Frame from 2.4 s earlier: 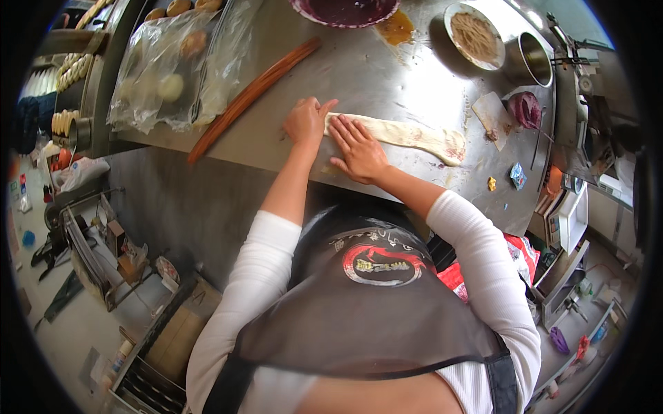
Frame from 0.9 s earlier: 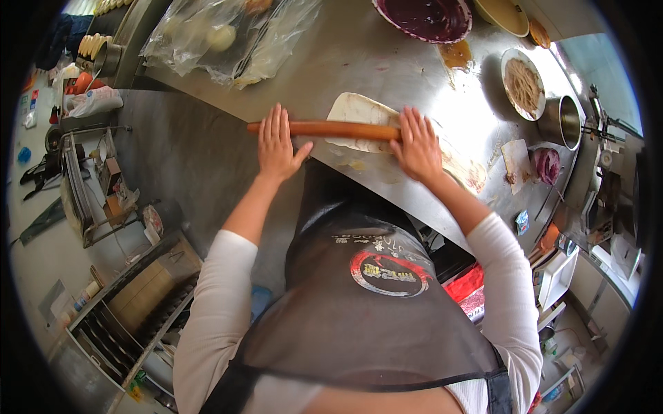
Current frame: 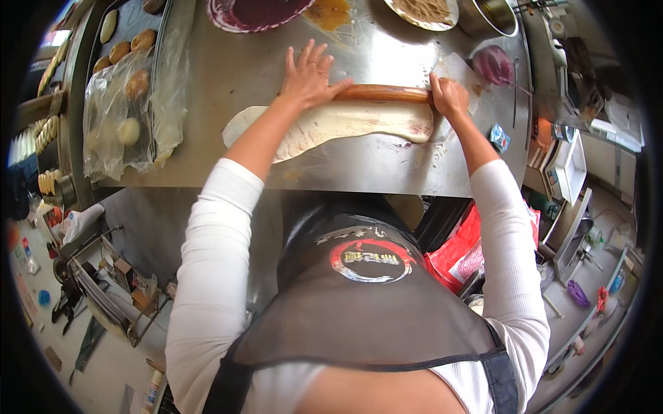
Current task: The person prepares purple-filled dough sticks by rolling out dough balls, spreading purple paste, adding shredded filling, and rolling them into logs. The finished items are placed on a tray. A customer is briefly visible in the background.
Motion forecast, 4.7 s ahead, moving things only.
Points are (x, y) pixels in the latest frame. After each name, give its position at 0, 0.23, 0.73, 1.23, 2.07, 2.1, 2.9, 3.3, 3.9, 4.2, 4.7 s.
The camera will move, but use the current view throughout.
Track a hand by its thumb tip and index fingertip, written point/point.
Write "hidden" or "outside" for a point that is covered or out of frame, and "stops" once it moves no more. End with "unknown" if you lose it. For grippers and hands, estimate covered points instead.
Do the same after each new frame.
wooden rolling pin: (371, 93) (374, 136) (262, 136) (216, 112) (211, 111) (211, 111) (204, 114) (199, 117) (191, 124) stops
left hand: (351, 89)/(329, 59) (349, 149)/(340, 116) (256, 189)/(231, 180) (218, 167)/(201, 167) (212, 163)/(198, 162) (212, 164)/(198, 162) (206, 166)/(194, 160) (235, 36)/(245, 41) (224, 39)/(232, 40) (218, 59)/(225, 55) (224, 39)/(229, 40)
right hand: (432, 80)/(439, 91) (437, 140)/(443, 131) (283, 112)/(271, 88) (215, 30)/(225, 10) (259, 156)/(258, 124) (255, 154)/(258, 120) (266, 160)/(252, 131) (276, 48)/(276, 24) (359, 146)/(367, 118) (268, 149)/(282, 117) (312, 122)/(340, 101)

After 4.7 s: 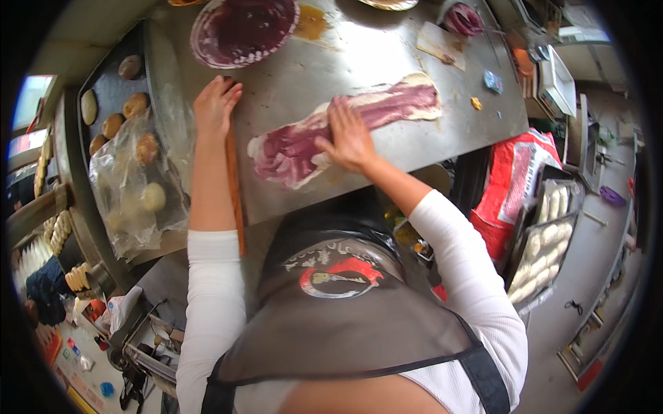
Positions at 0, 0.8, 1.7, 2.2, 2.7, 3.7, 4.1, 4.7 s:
left hand: (220, 79)/(223, 79) (224, 69)/(228, 68) (243, 159)/(248, 151) (248, 178)/(254, 170) (228, 190)/(234, 181) (246, 161)/(252, 154) (223, 76)/(229, 74) (230, 112)/(232, 108)
right hand: (332, 128)/(348, 101) (331, 132)/(322, 110) (407, 100)/(422, 78) (364, 145)/(376, 114) (269, 188)/(269, 151) (343, 164)/(353, 127) (258, 77)/(261, 44) (482, 35)/(484, 40)

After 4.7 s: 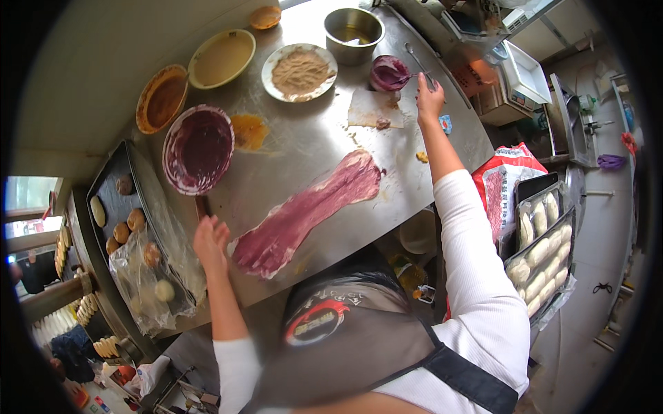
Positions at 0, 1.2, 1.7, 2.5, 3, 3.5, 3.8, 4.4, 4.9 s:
dough piece with purple filling: (308, 210) (308, 210) (308, 210) (328, 198) (330, 195) (319, 198) (322, 199) (308, 207) (311, 210)
metal spoon: (411, 77) (419, 80) (380, 166) (416, 76) stops
left hand: (207, 223)/(209, 217) (278, 236)/(279, 232) (289, 231)/(291, 226) (367, 157)/(373, 151) (373, 162)/(376, 157) (333, 159)/(342, 153) (341, 155)/(344, 151) (311, 187)/(317, 181) (331, 171)/(341, 165)
right hand: (417, 76)/(423, 79) (440, 72)/(431, 77) (396, 168)/(393, 166) (408, 97)/(417, 100) (387, 174)/(388, 171) (378, 195)/(375, 181) (374, 194)/(376, 189) (355, 170)/(362, 158) (353, 202)/(355, 189)

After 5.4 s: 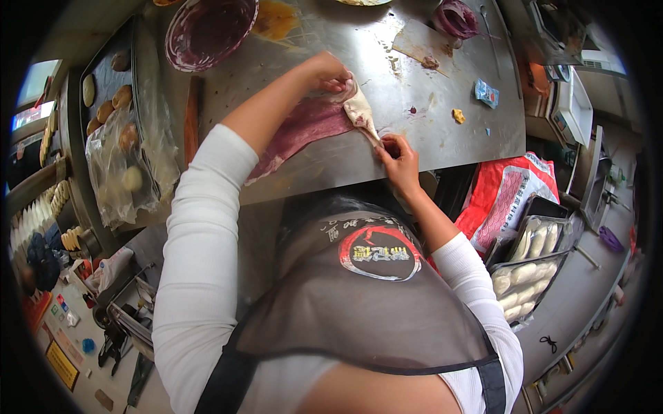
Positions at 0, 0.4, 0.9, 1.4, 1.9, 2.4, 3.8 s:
dough piece with purple filling: (309, 124) (281, 132) (280, 132) (283, 131) (271, 137) (274, 139) (245, 146)
left hand: (351, 78)/(351, 78) (341, 139)/(351, 119) (286, 168)/(293, 159) (259, 187)/(264, 182) (252, 194)/(256, 190) (250, 166)/(238, 147) (252, 169)/(221, 131)
right hand: (378, 146)/(381, 139) (348, 101)/(351, 87) (347, 107)/(341, 100) (349, 98)/(351, 80) (317, 101)/(320, 85) (326, 110)/(329, 87) (246, 151)/(244, 123)

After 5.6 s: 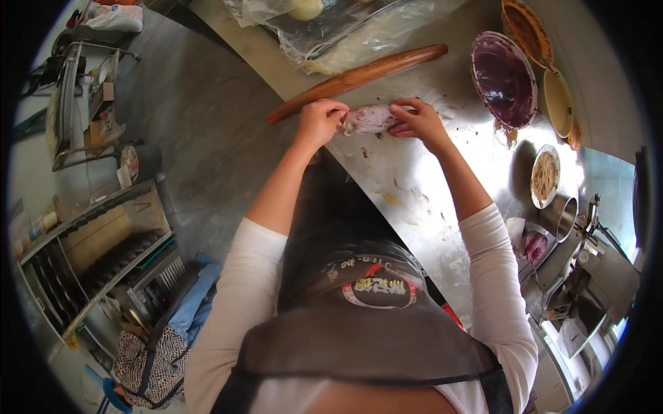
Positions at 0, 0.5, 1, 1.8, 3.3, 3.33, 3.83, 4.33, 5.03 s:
dough piece with purple filling: (370, 119) (390, 122) (385, 121) (368, 122) (360, 132) (365, 126) (371, 122) (370, 121) (377, 124)
small dough scrap: hidden hidden hidden hidden (324, 99) (337, 106) (418, 156) (476, 201) (476, 201)
left hand: (341, 114)/(345, 110) (389, 132)/(391, 111) (384, 125)/(384, 117) (349, 136)/(344, 115) (322, 111)/(320, 95) (338, 123)/(337, 104) (349, 147)/(340, 127) (348, 136)/(344, 129) (364, 121)/(366, 117)
right hand: (395, 107)/(393, 111) (392, 127)/(392, 115) (385, 122)/(387, 117) (486, 210)/(487, 208) (353, 146)/(360, 104) (367, 142)/(369, 107) (460, 188)/(460, 178) (391, 127)/(392, 118) (388, 122)/(384, 120)

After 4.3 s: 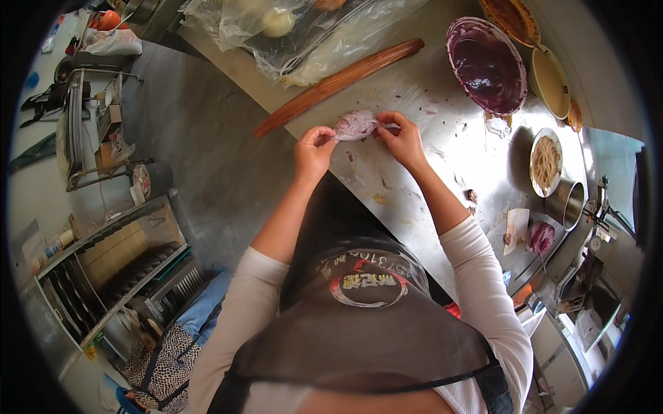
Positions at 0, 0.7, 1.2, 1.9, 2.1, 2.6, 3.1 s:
dough piece with purple filling: (355, 125) (362, 127) (365, 128) outside stops
small dough scrap: (473, 209) (473, 209) (473, 209) (473, 209) (463, 225) (466, 225) hidden
left hand: (336, 142)/(331, 135) (349, 125)/(351, 121) (355, 131)/(357, 125) outside outside outside outside
right hand: (378, 128)/(378, 119) (373, 124)/(370, 122) (381, 131)/(374, 130) (445, 118)/(442, 109) (464, 223)/(472, 226) (468, 217)/(472, 217) (483, 275)/(486, 278)

